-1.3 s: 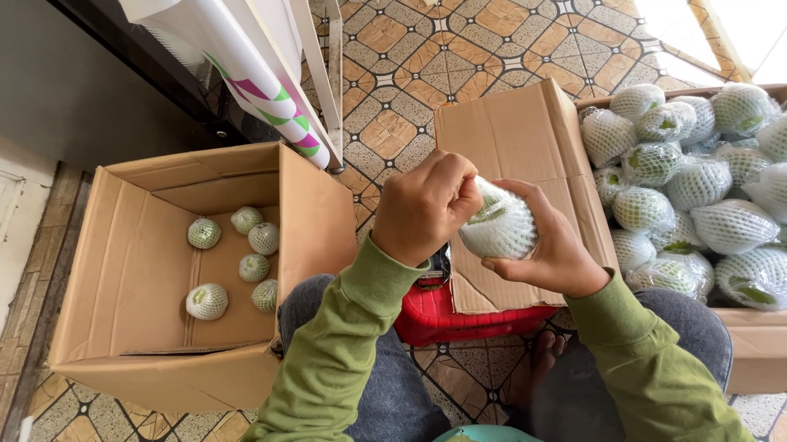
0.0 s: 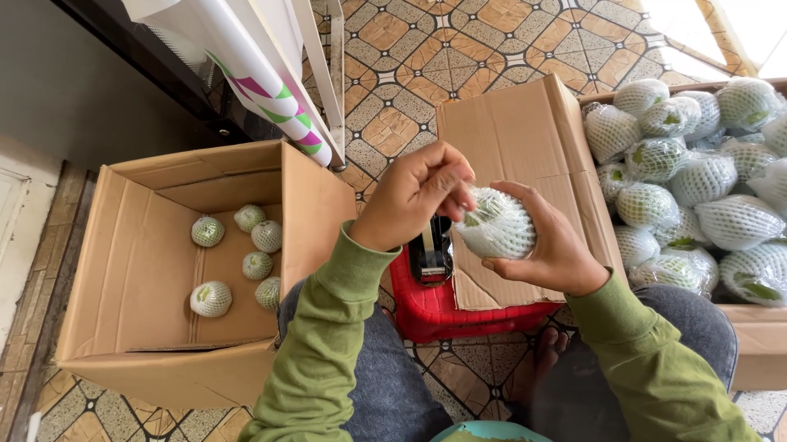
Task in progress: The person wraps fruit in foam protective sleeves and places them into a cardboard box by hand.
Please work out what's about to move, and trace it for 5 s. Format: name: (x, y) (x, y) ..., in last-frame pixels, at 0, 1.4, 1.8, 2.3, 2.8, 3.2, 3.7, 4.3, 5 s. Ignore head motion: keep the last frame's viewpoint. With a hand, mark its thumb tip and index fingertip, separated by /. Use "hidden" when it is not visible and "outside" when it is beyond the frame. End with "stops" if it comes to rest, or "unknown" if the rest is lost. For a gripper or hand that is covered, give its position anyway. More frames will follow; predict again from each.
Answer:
green guava in white foam net and plastic wrap: (497, 226) (502, 222) (505, 203) (506, 200) (512, 216) (510, 228) (509, 226) (504, 217) (505, 213)
left hand: (470, 172)/(472, 182) (482, 191)/(488, 182) (450, 149)/(459, 139) (457, 151)/(470, 145) (475, 173)/(486, 168) (484, 196)/(498, 189) (490, 200)/(503, 194) (482, 193)/(490, 190) (473, 186)/(480, 182)
right hand: (483, 266)/(491, 188) (582, 219)/(482, 182) (472, 248)/(537, 171) (491, 251)/(549, 178) (585, 213)/(544, 190) (560, 193)/(480, 220) (580, 200)/(506, 190) (570, 215)/(540, 181) (508, 254)/(527, 175)

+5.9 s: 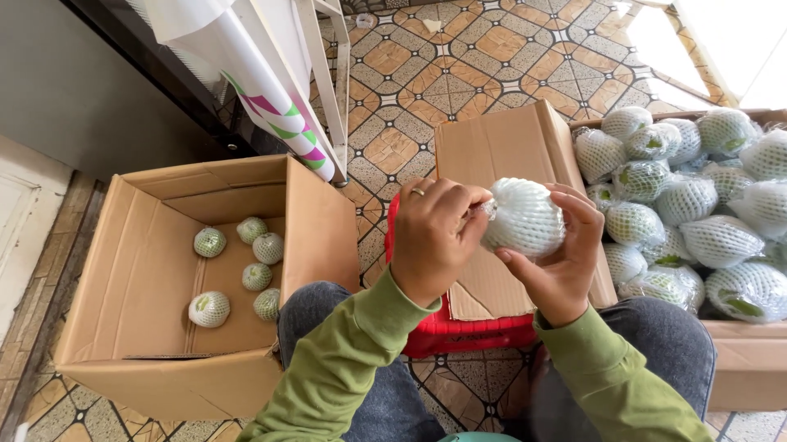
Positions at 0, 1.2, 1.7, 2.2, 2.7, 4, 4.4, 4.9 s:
green guava in white foam net and plastic wrap: (523, 219) (386, 161) (407, 169) (405, 167) (448, 179) (476, 198) (490, 206) (485, 207)
left hand: (483, 204)/(486, 200) (394, 182)/(366, 162) (418, 188)/(380, 169) (413, 185)/(379, 166) (461, 206)/(413, 161) (467, 218)/(451, 179) (481, 230)/(464, 188) (476, 231)/(459, 189)
right hand: (492, 252)/(558, 198) (431, 253)/(429, 264) (424, 264)/(431, 272) (440, 293)/(440, 301) (476, 220)/(486, 232) (500, 227)/(516, 246) (508, 240)/(531, 245) (514, 239)/(547, 238)

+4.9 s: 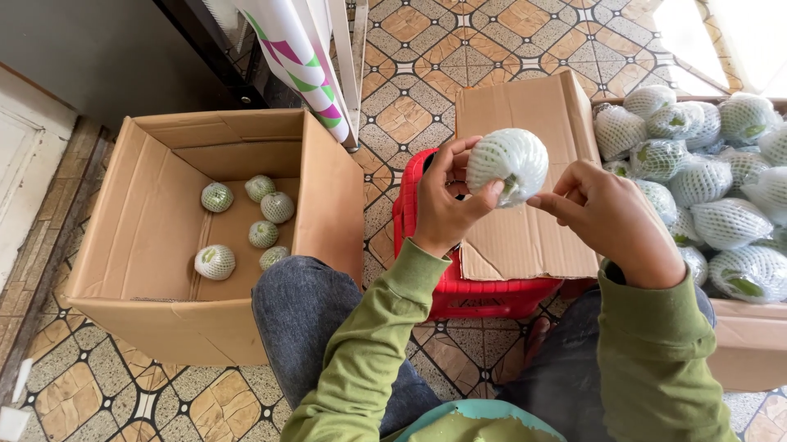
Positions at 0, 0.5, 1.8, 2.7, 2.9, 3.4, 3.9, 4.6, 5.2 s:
green guava in white foam net and plastic wrap: (508, 166) (506, 166) (408, 138) (404, 132) (432, 127) (453, 132) (465, 139) (477, 145) (411, 126)
left hand: (498, 188)/(482, 147) (492, 179)/(484, 152) (413, 149)/(387, 140) (394, 142)/(391, 129) (428, 147)/(410, 121) (456, 162)/(425, 124) (462, 167)/(438, 136) (456, 161)/(453, 133) (397, 139)/(396, 125)
right hand: (531, 201)/(563, 202) (560, 163)/(550, 173) (438, 218)/(439, 228) (456, 261)/(454, 275) (478, 225)/(473, 245) (490, 165)/(483, 198) (483, 162)/(487, 197) (487, 177)/(498, 200) (462, 223)/(466, 236)

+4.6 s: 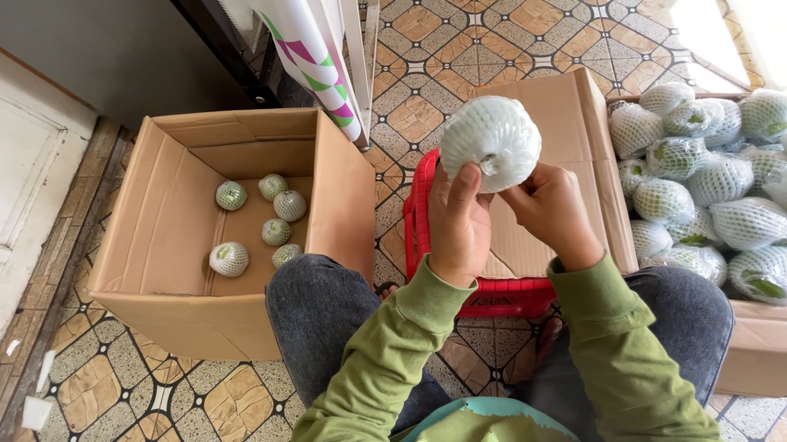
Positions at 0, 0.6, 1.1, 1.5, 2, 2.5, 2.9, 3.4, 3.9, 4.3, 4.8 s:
green guava in white foam net and plastic wrap: (491, 144) (426, 125) (421, 143) (423, 139) (450, 134) (484, 146) (499, 156) (503, 156) (441, 138) (423, 142) (427, 135)
left hand: (471, 160)/(467, 132) (412, 137)/(410, 124) (421, 152)/(404, 143) (427, 149)/(405, 144) (447, 143)/(431, 135) (486, 163)/(465, 149) (494, 178)/(481, 155) (494, 167)/(485, 154) (408, 140)/(426, 138) (405, 151)/(404, 145) (410, 148)/(406, 141)
right hand: (500, 176)/(512, 199) (474, 222)/(478, 235) (449, 215)/(446, 222) (457, 247)/(457, 258) (512, 207)/(505, 219) (518, 163)/(534, 175) (523, 181)/(557, 183) (543, 156)/(549, 152) (456, 231)/(466, 246) (454, 216)/(454, 227) (459, 263)/(456, 275)

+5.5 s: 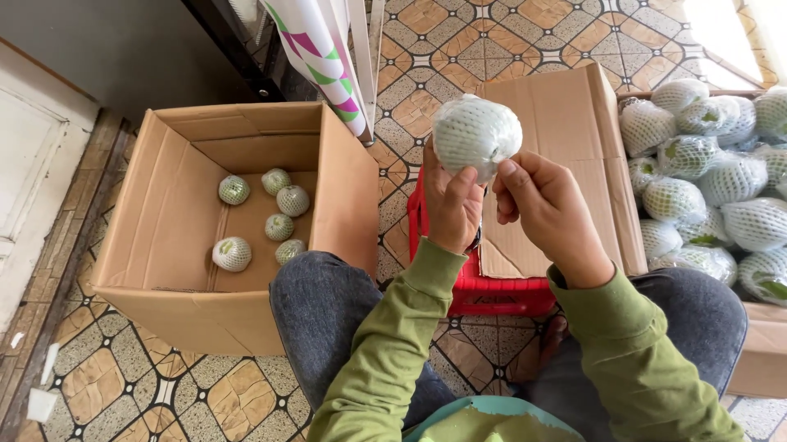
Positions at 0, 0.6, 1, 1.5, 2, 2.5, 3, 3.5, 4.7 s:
green guava in white foam net and plastic wrap: (476, 138) (480, 143) (497, 146) (573, 158) (570, 156) (573, 153) (558, 167) (560, 165) (541, 183)
left hand: (469, 167)/(443, 123) (466, 177)/(449, 129) (505, 186)/(458, 125) (557, 179)/(552, 131) (560, 128)/(569, 122) (542, 174)/(552, 153) (549, 141)/(539, 145) (528, 160)/(550, 144) (520, 174)/(545, 156)
right hand: (506, 161)/(494, 191) (495, 178)/(503, 206) (520, 185)/(516, 192) (549, 208)/(583, 108) (534, 202)/(567, 116) (544, 196)/(582, 115) (532, 203)/(565, 129) (554, 192)/(558, 134) (528, 207)/(535, 158)

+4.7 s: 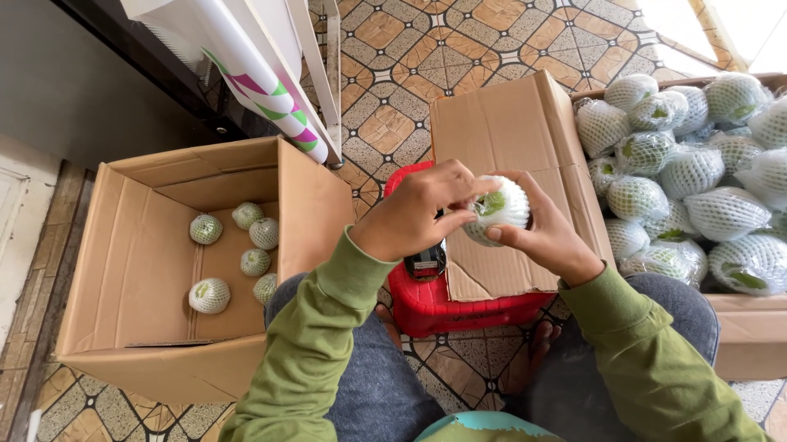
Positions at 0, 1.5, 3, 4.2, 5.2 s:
green guava in white foam net and plastic wrap: (496, 210) (495, 200) (498, 209) (494, 209) (461, 175)
left hand: (470, 206)/(491, 187) (454, 171)/(460, 163) (481, 197)/(489, 189) (468, 185)/(468, 182) (432, 187)/(435, 150)
right hand: (487, 233)/(491, 179) (518, 215)/(501, 177) (560, 206)/(540, 187) (516, 236)/(510, 177) (484, 223)/(493, 170)

